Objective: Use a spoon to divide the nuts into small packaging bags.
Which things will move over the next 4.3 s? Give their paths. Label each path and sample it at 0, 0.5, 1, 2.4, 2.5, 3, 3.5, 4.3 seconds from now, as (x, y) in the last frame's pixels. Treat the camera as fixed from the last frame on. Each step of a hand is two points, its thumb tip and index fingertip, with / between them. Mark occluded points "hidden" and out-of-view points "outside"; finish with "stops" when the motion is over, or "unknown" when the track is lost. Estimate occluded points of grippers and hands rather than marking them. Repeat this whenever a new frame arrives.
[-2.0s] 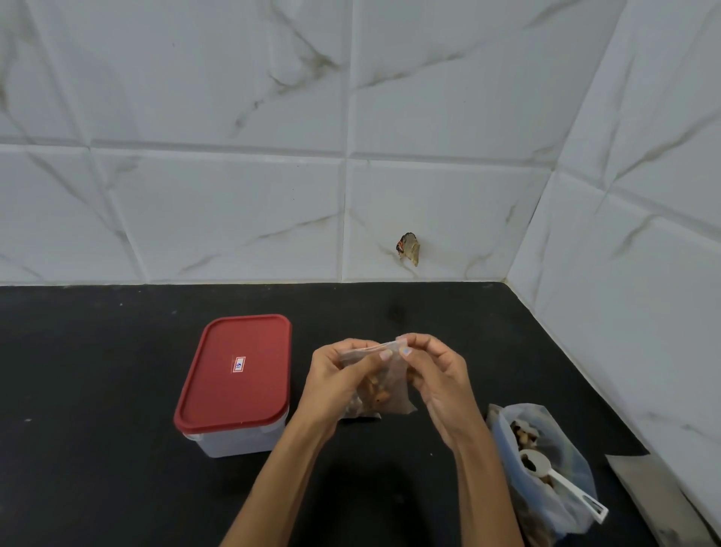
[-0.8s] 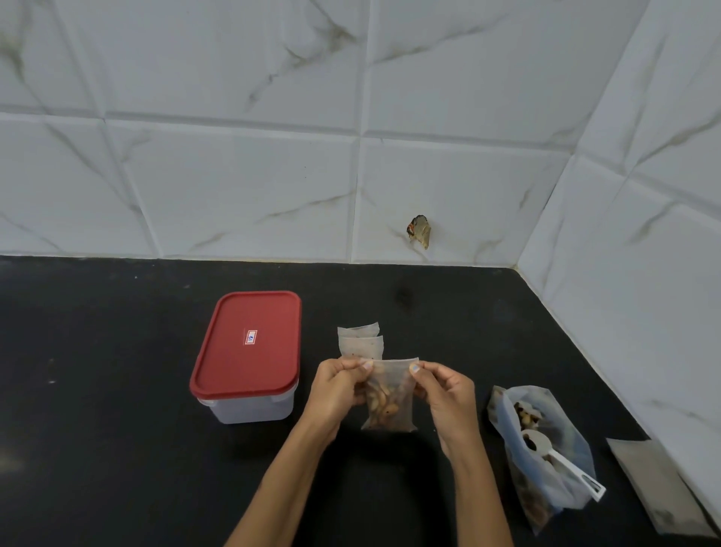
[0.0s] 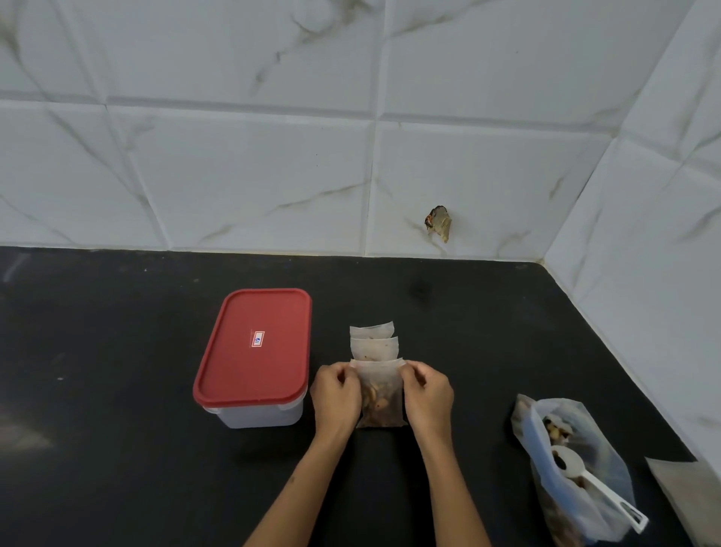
small translucent packaging bag: (380, 394) (382, 394) (362, 385) stops
small translucent packaging bag: (692, 502) (692, 502) (692, 502) (684, 408) (608, 379) (435, 367) (420, 394) (505, 445)
white plastic measuring spoon: (594, 482) (594, 482) (594, 482) (594, 482) (594, 482) (594, 482) (594, 482) (574, 474)
left hand: (350, 365)/(361, 378) (361, 356)/(358, 355) (600, 396)/(608, 397) outside/(651, 387) outside/(620, 369) (489, 403)/(451, 329) (439, 411)/(432, 365) (564, 471)/(531, 431)
right hand: (406, 363)/(397, 362) (415, 357)/(410, 349) (680, 422)/(679, 409) outside (674, 440)/(697, 436) (467, 374)/(477, 377) (409, 402)/(402, 374) (598, 482)/(604, 477)

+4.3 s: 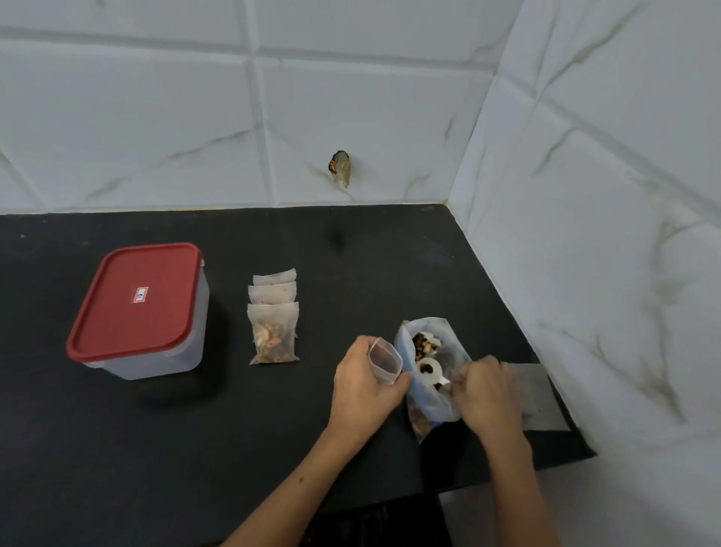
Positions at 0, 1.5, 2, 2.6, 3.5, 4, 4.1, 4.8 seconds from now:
small translucent packaging bag: (384, 362) (386, 379) (393, 383) (392, 384) (403, 387) (423, 349) (427, 351) (410, 346)
white plastic measuring spoon: (440, 378) (441, 384) (432, 386) (443, 362) (450, 383) (475, 346) (464, 347) (470, 339)
large bluish plastic bag of nuts: (431, 370) (431, 370) (425, 367) (424, 369) (433, 378) (452, 392) stops
left hand: (412, 374)/(390, 347) (416, 386)/(396, 371) (419, 388)/(400, 374) (433, 387)/(406, 371) (431, 401)/(418, 377) (450, 362)/(426, 329) (456, 358)/(432, 324) (435, 355)/(412, 332)
right hand: (449, 380)/(456, 376) (447, 381)/(443, 364) (418, 395)/(432, 364) (440, 369)/(449, 355) (455, 387)/(447, 382) (486, 350)/(481, 339) (479, 347)/(473, 335) (476, 342)/(471, 329)

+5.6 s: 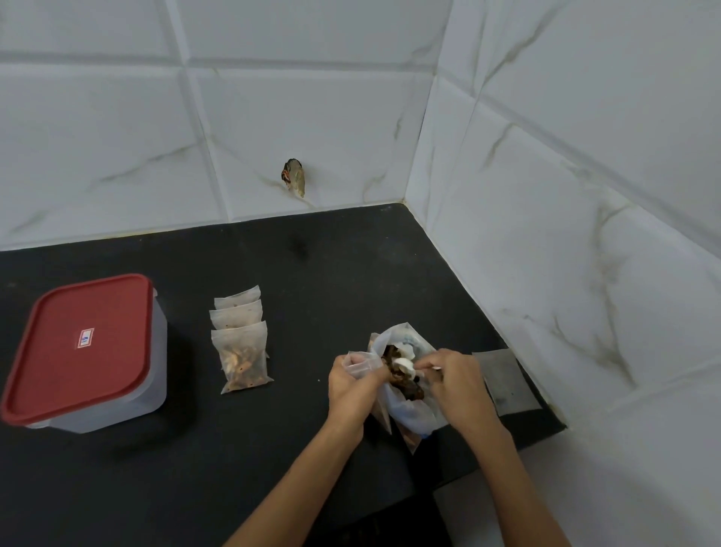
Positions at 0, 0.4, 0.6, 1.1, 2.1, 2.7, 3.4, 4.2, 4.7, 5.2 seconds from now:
small translucent packaging bag: (364, 369) (367, 374) (372, 374) (374, 373) (367, 355) (378, 350) (381, 348) (364, 384) (376, 400) (373, 425)
white plastic measuring spoon: (415, 369) (406, 368) (412, 370) (417, 375) (423, 347) (386, 341) (389, 342) (426, 387) (415, 407) (415, 394)
large bluish plastic bag of nuts: (407, 380) (402, 383) (406, 386) (415, 393) (399, 403) (399, 403) (399, 403) (401, 383) (401, 385) (395, 387)
left hand: (388, 376)/(372, 360) (392, 380)/(375, 364) (402, 381)/(387, 367) (402, 386)/(385, 369) (396, 358)/(364, 337) (408, 353)/(376, 328) (412, 349)/(382, 327) (403, 386)/(365, 372) (398, 405)/(380, 393) (393, 406)/(381, 391)
right hand: (424, 366)/(414, 360) (412, 368)/(405, 360) (416, 368)/(410, 363) (423, 376)/(417, 373) (432, 352)/(425, 341) (418, 351)/(393, 348) (405, 346)/(410, 350) (428, 392)/(437, 376) (420, 402)/(418, 386) (412, 455)/(414, 423)

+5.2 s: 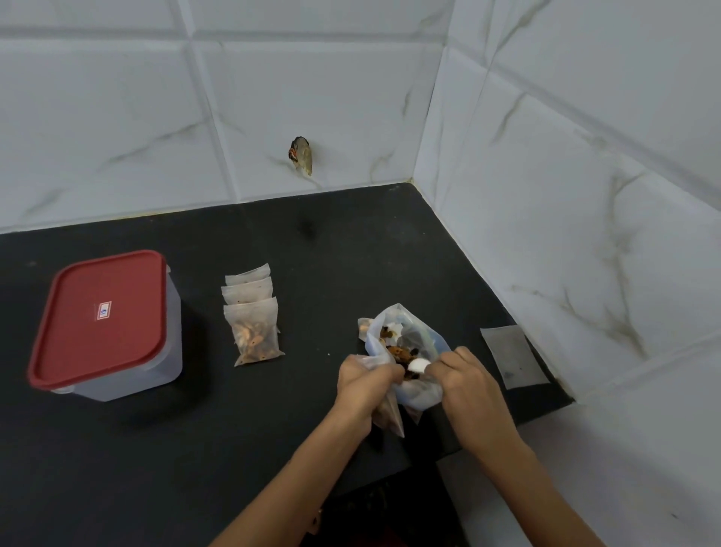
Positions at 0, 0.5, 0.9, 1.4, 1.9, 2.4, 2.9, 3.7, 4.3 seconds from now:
small translucent packaging bag: (383, 395) (378, 401) (387, 398) (398, 402) (404, 397) (399, 391) (401, 345) (378, 334) (360, 318)
white plastic measuring spoon: (424, 367) (425, 360) (422, 364) (436, 368) (439, 364) (439, 365) (453, 324) (388, 328) (424, 329)
left hand: (402, 377)/(390, 363) (397, 376)/(381, 360) (398, 377)/(386, 363) (406, 379)/(396, 364) (414, 375)/(404, 359) (416, 362)/(400, 349) (421, 353)/(378, 322) (401, 339)/(378, 311) (389, 330)/(353, 302)
right hand: (421, 424)/(423, 394) (430, 368)/(427, 353) (429, 361)/(428, 357) (445, 361)/(441, 362) (448, 363)/(442, 361) (443, 367)/(434, 360) (463, 329)/(456, 320) (395, 344)/(407, 337) (428, 333)/(424, 318)

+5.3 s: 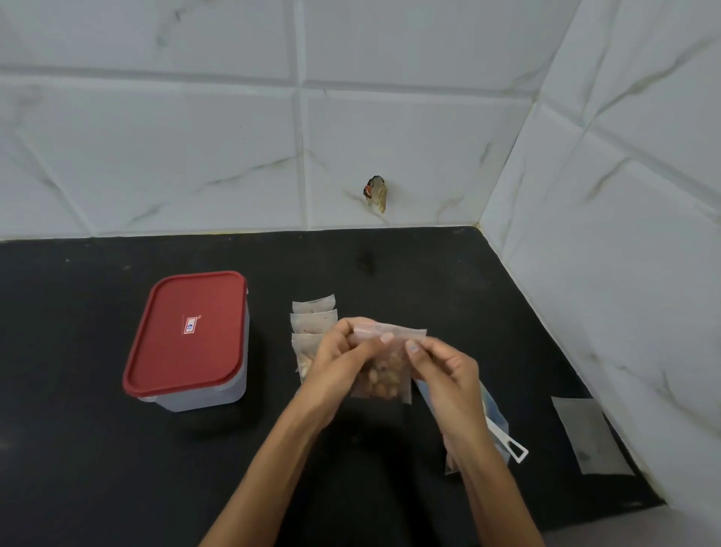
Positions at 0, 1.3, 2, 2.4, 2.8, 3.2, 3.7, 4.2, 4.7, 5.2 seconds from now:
small translucent packaging bag: (384, 363) (348, 360) (354, 357) (348, 363) (345, 368) (339, 365) (337, 369) (329, 389) (322, 387) (322, 383)
left hand: (388, 333)/(385, 331) (349, 335)/(354, 338) (336, 328)/(342, 321) (337, 336)/(342, 340) (336, 339)/(340, 342) (323, 328)/(326, 338) (345, 347)/(337, 333) (331, 361)/(333, 364) (308, 365)/(307, 369) (288, 357)/(289, 349)
right hand: (407, 345)/(397, 337) (357, 337)/(358, 331) (347, 332)/(349, 328) (342, 340)/(342, 344) (346, 344)/(346, 342) (361, 347)/(359, 349) (356, 346)/(350, 350) (349, 359)/(343, 362) (344, 357)/(336, 360) (350, 348)/(344, 340)

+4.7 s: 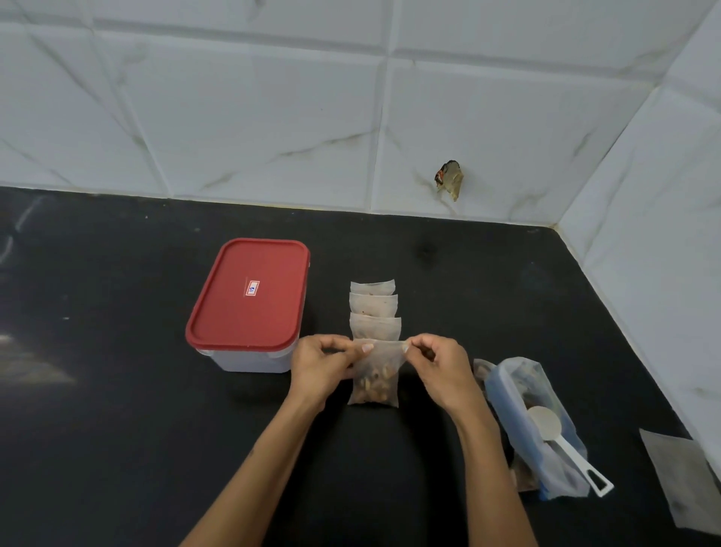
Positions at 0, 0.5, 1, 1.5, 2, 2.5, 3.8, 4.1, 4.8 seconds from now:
small translucent packaging bag: (685, 480) (685, 480) (685, 480) (708, 488) (641, 353) (469, 337) (482, 348) (477, 349) (487, 372)
left hand: (367, 347)/(365, 351) (346, 336)/(347, 329) (664, 377)/(657, 410) (680, 416)/(654, 436) (652, 397)/(578, 304) (514, 372)/(491, 296) (493, 374)/(495, 299) (488, 367)/(491, 301) (494, 381)/(499, 328)
right hand: (405, 345)/(395, 346) (411, 337)/(404, 328) (718, 456)/outside outside (640, 386)/(628, 377) (496, 343)/(490, 331) (484, 349)/(478, 341) (459, 365)/(454, 334) (465, 383)/(454, 377)

